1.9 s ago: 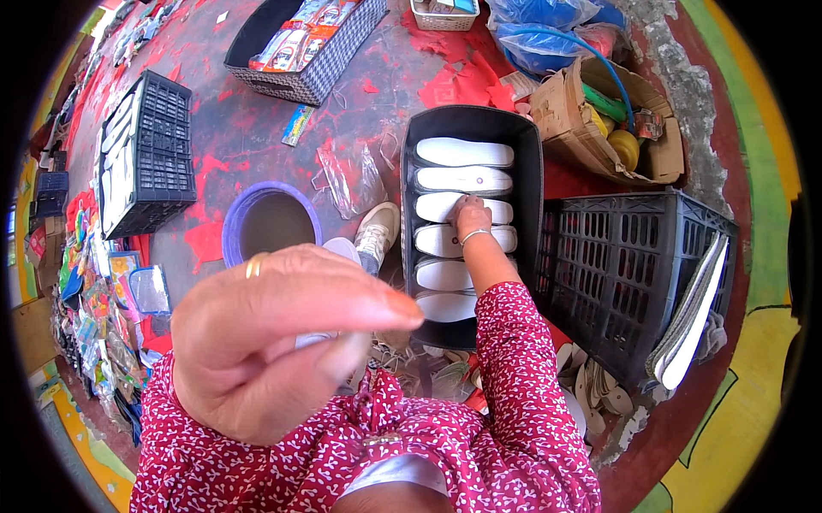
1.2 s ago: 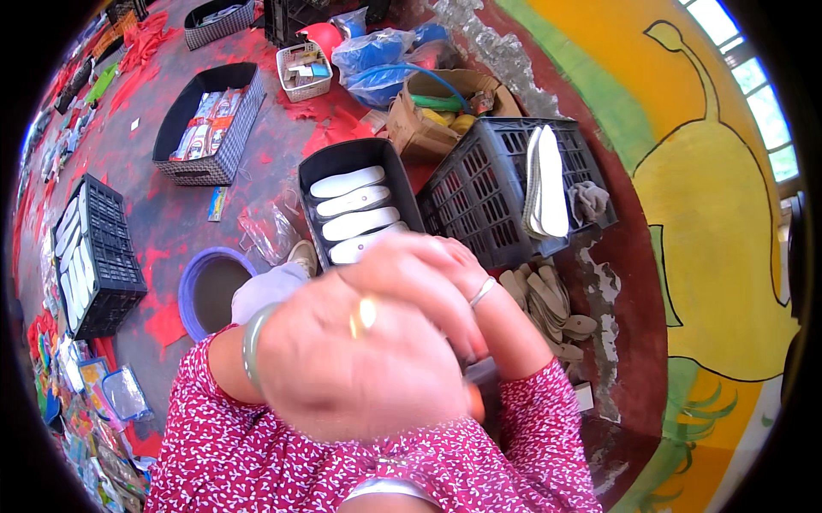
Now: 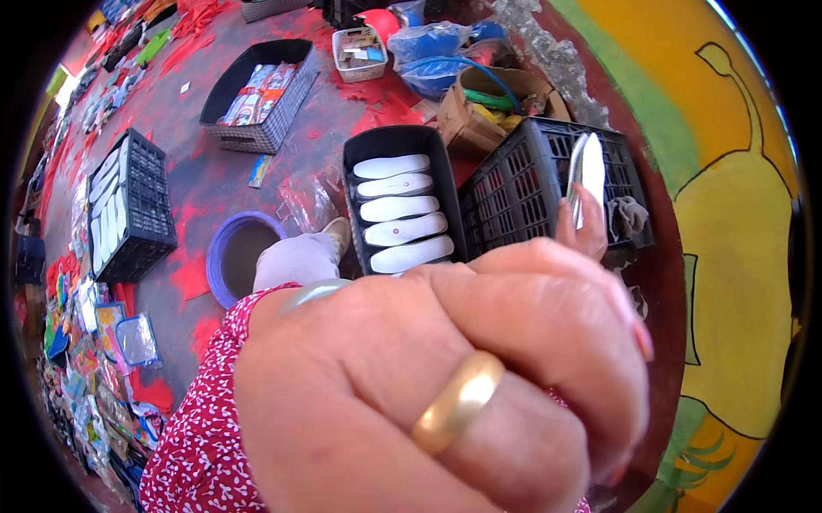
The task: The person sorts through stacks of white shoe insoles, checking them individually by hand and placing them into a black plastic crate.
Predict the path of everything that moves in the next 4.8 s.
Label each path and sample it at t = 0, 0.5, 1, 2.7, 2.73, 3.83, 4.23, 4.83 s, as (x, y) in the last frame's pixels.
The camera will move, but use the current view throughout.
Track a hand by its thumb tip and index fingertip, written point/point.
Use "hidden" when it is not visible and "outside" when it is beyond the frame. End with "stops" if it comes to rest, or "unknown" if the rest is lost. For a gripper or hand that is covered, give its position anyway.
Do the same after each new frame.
small stack of white insoles: (591, 177) (587, 178) (589, 181) (488, 147) (491, 147) (510, 167) (526, 183) (523, 184)
left hand: outside outside outside (420, 63)/(460, 74) (420, 63)/(461, 75) (444, 75)/(495, 104) (494, 179)/(510, 130) (486, 192)/(483, 128)
right hand: (559, 202)/(575, 187) (568, 196)/(595, 199) (583, 200)/(601, 204) (564, 200)/(540, 193) (568, 200)/(542, 194) (583, 212)/(548, 199) (589, 220)/(563, 201) (581, 223)/(559, 210)

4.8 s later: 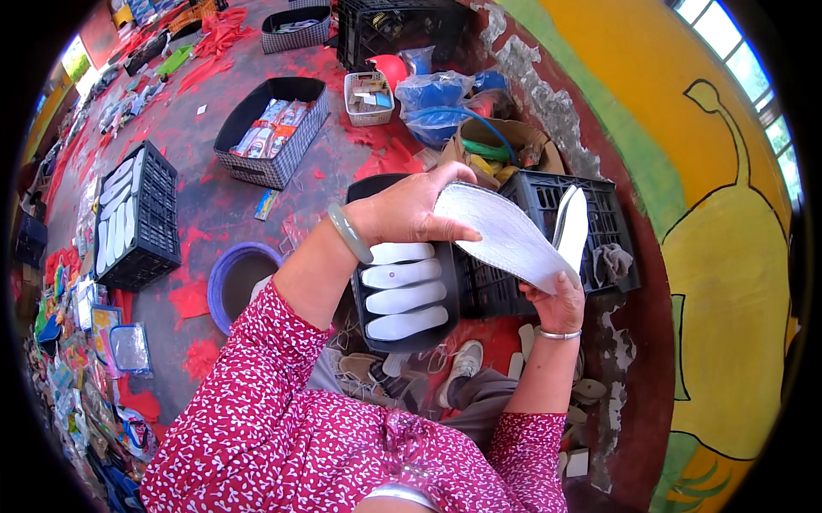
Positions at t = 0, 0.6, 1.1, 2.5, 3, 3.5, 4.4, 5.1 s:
small stack of white insoles: (507, 236) (495, 242) (495, 202) (505, 263) (497, 266) (493, 275) (487, 280) (481, 292)
left hand: (472, 243)/(473, 185) (451, 217)/(474, 208) (455, 171)/(473, 181) (496, 283)/(524, 253) (486, 285)/(514, 259) (480, 291)/(513, 268) (485, 299)/(510, 275) (492, 300)/(511, 289)
right hand: (561, 271)/(542, 259) (561, 263)/(517, 253) (505, 251)/(517, 231) (546, 265)/(555, 259) (544, 268)/(552, 250) (544, 281)/(543, 271) (556, 264)/(560, 256) (543, 280)/(536, 264)

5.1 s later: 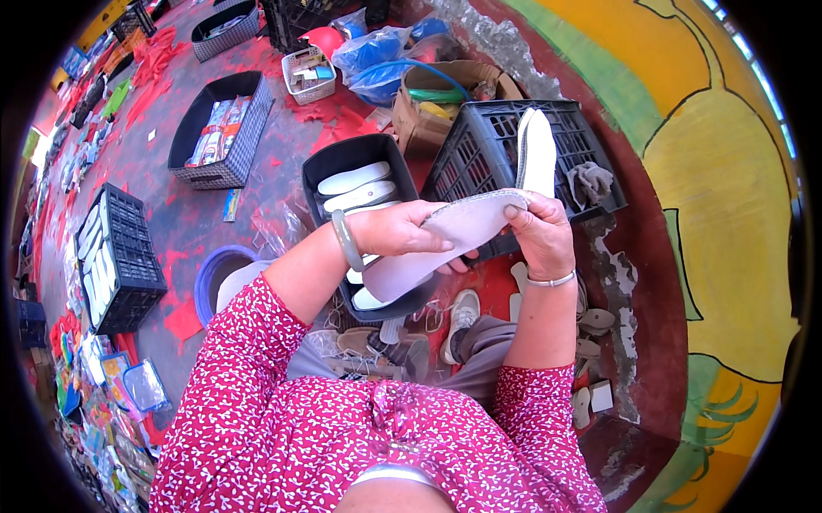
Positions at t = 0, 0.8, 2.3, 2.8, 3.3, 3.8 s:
small stack of white insoles: (443, 239) (438, 207) (398, 149) (387, 166) (379, 167) (381, 176)
left hand: (455, 245)/(477, 230) (448, 180)/(467, 186) (394, 122)/(414, 106) (371, 117)/(373, 84) (348, 91)/(364, 76) (350, 108)/(359, 74)
right hand: (509, 212)/(498, 196) (515, 169)/(520, 149) (435, 204)/(417, 202) (424, 212)/(409, 210) (427, 220)/(409, 216) (427, 224)/(408, 219)

